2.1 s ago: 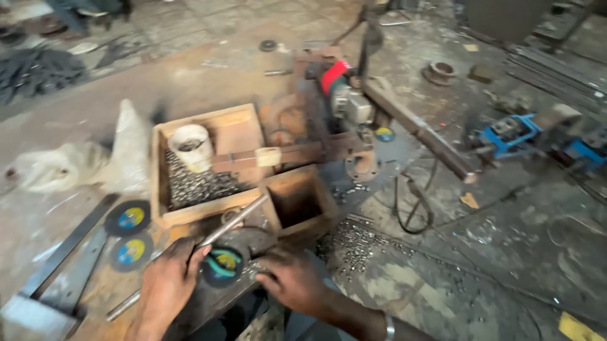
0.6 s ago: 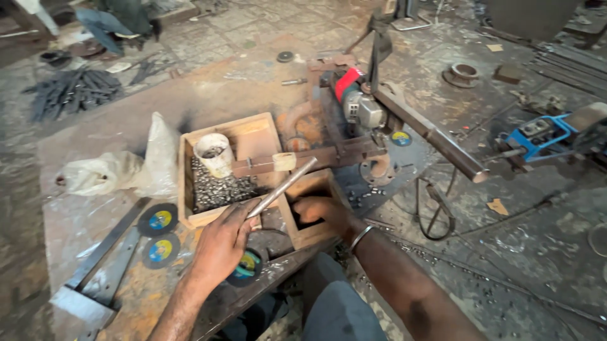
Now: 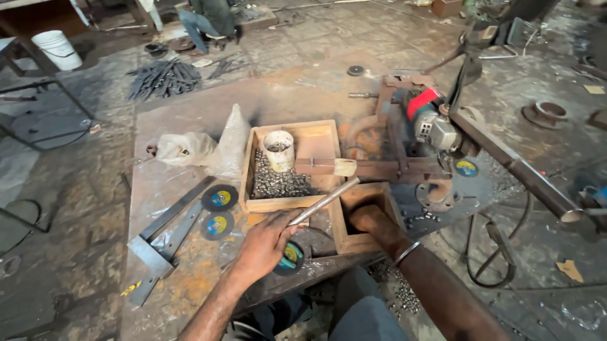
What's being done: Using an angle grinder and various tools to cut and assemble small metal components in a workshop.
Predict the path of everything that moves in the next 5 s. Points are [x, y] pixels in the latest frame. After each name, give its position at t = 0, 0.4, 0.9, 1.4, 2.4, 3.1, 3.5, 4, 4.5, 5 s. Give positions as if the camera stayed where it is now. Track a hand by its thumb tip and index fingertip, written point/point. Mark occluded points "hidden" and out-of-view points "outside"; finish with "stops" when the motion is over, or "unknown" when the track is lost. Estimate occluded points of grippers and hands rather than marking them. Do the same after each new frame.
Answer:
long steel rod: [288, 225] [275, 224] [274, 229] [279, 232] [366, 166] [372, 161] [374, 164] [374, 164] [373, 165] [377, 161]
red angle grinder with lever handle: [438, 130] [438, 130] [438, 130] [438, 130] [444, 133] [448, 130] [449, 130] [451, 132] [450, 131] [446, 135]
left hand: [292, 229]/[296, 210] [280, 230]/[284, 210] [277, 235]/[280, 217] [282, 239]/[286, 221] [371, 172]/[368, 169] [380, 166]/[382, 160] [382, 169]/[379, 167] [382, 169]/[381, 165] [382, 168]/[386, 165] [395, 167]/[381, 164]
right hand: [326, 208]/[324, 206] [346, 207]/[342, 206] [350, 191]/[346, 183] [353, 197]/[348, 184] [513, 184]/[541, 169] [546, 152]/[567, 145] [547, 155]/[574, 154] [546, 159]/[571, 154] [537, 161]/[565, 160] [511, 203]/[534, 178]

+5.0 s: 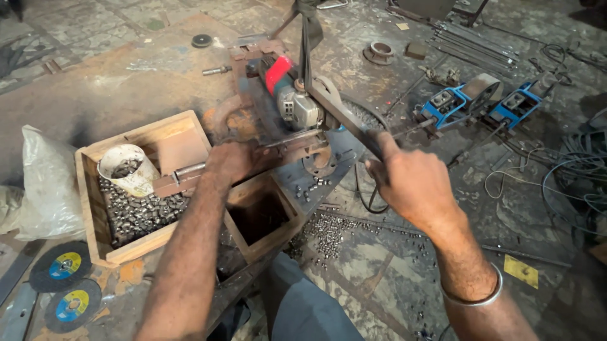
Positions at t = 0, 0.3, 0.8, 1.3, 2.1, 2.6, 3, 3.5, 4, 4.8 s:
long steel rod: [249, 152] [250, 154] [250, 153] [251, 154] [249, 152] [250, 151] [250, 152] [251, 153] [252, 152] outside
left hand: [268, 153]/[256, 153] [268, 154]/[256, 153] [267, 152]/[257, 148] [269, 152]/[249, 156] [262, 154]/[255, 148] [261, 151]/[256, 145] [270, 151]/[255, 147] [268, 152]/[258, 149] [262, 157]/[254, 151] outside
right hand: [367, 163]/[377, 135] [369, 173]/[373, 130] [366, 176]/[370, 135] [367, 173]/[371, 139] [365, 177]/[369, 143] [365, 178]/[369, 144] [366, 178]/[369, 145] [371, 163]/[382, 120] [369, 99]/[389, 69] [197, 300]/[195, 281]

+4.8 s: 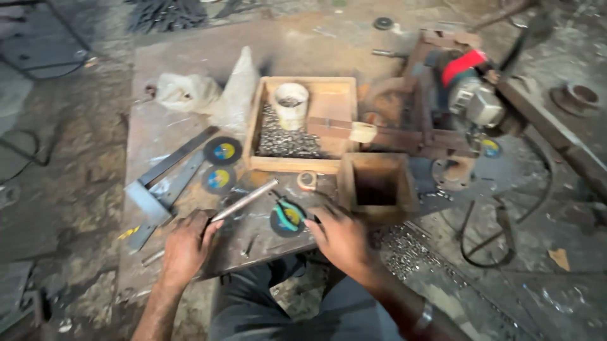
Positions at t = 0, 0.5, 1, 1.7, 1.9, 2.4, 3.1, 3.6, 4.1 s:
long steel rod: [211, 222] [204, 227] [212, 224] [210, 225] [208, 227] [192, 243] [253, 213] [415, 190] [418, 210]
green-handled pliers: [286, 211] [288, 197] [302, 207] [302, 209] [297, 208] [310, 174] [287, 211] stops
left hand: [221, 223]/[211, 219] [212, 229]/[203, 226] [222, 224]/[211, 222] [223, 225]/[214, 221] [220, 224]/[212, 227] [203, 237]/[199, 236] [262, 212]/[258, 209] [430, 180]/[425, 172] [442, 204]/[446, 199]
right hand: [306, 223]/[311, 208] [285, 202]/[293, 194] [303, 230]/[291, 210] [314, 228]/[299, 214] [302, 225]/[293, 220] [303, 185]/[295, 176] [286, 222]/[292, 197] [299, 242]/[303, 223] [299, 244]/[302, 228]

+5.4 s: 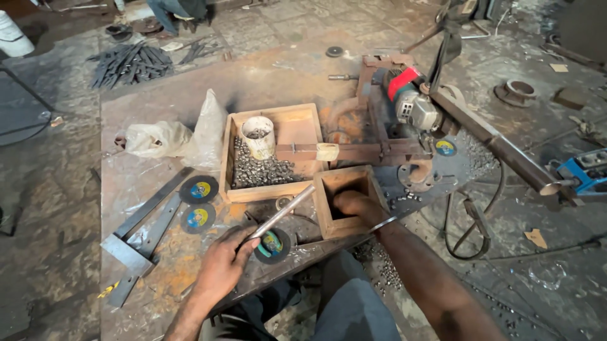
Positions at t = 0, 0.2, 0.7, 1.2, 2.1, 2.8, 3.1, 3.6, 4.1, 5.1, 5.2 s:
long steel rod: [249, 240] [247, 241] [248, 239] [254, 240] [318, 177] [349, 151] [353, 150] stops
red angle grinder with lever handle: [418, 110] [418, 110] [418, 110] [418, 110] [422, 119] [419, 119] [422, 118] [421, 123] [415, 128] stops
left hand: [256, 243]/[255, 228] [256, 243]/[254, 228] [253, 245]/[253, 227] [258, 246]/[258, 230] [323, 182]/[318, 179] [359, 156]/[358, 152] [361, 156]/[364, 151] [376, 155]/[369, 152] [378, 155]/[367, 153] [374, 156]/[362, 154] [368, 154]/[361, 152]
right hand: [335, 212]/[334, 208] [337, 212]/[335, 207] [335, 188]/[327, 182] [327, 195]/[322, 191] [517, 157]/[562, 155] [519, 146]/[544, 150] [514, 144]/[541, 150] [495, 164]/[530, 159] [478, 206]/[497, 166] stops

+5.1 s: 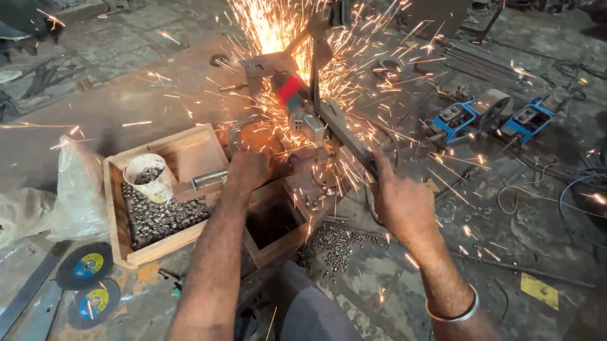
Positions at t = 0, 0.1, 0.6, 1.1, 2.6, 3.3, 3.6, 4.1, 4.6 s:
long steel rod: [260, 161] [261, 161] [258, 160] [259, 161] [258, 161] outside outside outside outside
green-handled pliers: [177, 283] [177, 283] [177, 283] [177, 283] [177, 283] [177, 283] [173, 287] [188, 264] [199, 282]
left hand: [279, 160]/[268, 161] [273, 160]/[266, 159] [282, 158]/[270, 156] [280, 158]/[268, 158] [270, 166]/[265, 160] outside outside outside outside
right hand: [374, 187]/[378, 153] [373, 186]/[378, 150] [371, 188]/[377, 156] [371, 188]/[376, 156] [379, 129]/[395, 110] [201, 308]/[202, 290] [177, 313]/[180, 286] [193, 271]/[193, 279] [216, 305]/[196, 295]

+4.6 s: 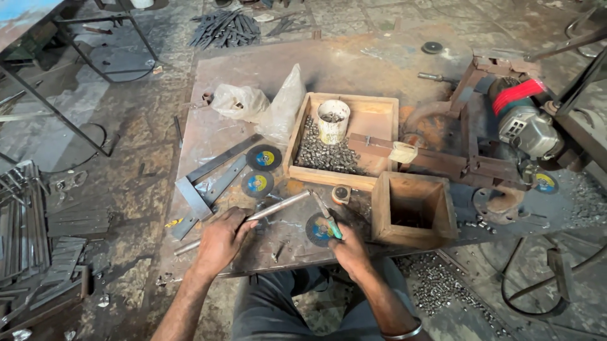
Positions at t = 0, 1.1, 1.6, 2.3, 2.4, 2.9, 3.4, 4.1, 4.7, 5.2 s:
long steel rod: [244, 222] [220, 234] [227, 244] [270, 220] [290, 216] [413, 212] [458, 211] [421, 197] [428, 202] [331, 190]
green-handled pliers: [329, 217] [344, 210] [330, 203] [317, 212] stops
left hand: [255, 224]/[249, 216] [237, 229]/[235, 225] [243, 240]/[235, 241] [285, 221]/[281, 215] [304, 217]/[301, 208] [441, 195]/[439, 201] [479, 203]/[476, 205] [433, 195]/[441, 187] [439, 203]/[442, 196] [339, 195]/[343, 183]
right hand: [330, 243]/[321, 224] [340, 226]/[334, 221] [320, 218]/[317, 211] [399, 194]/[401, 188] [404, 213]/[402, 208] [414, 211]/[412, 206] [412, 201]/[411, 194] [402, 213]/[401, 209] [398, 203]/[398, 197] [432, 188]/[430, 177]

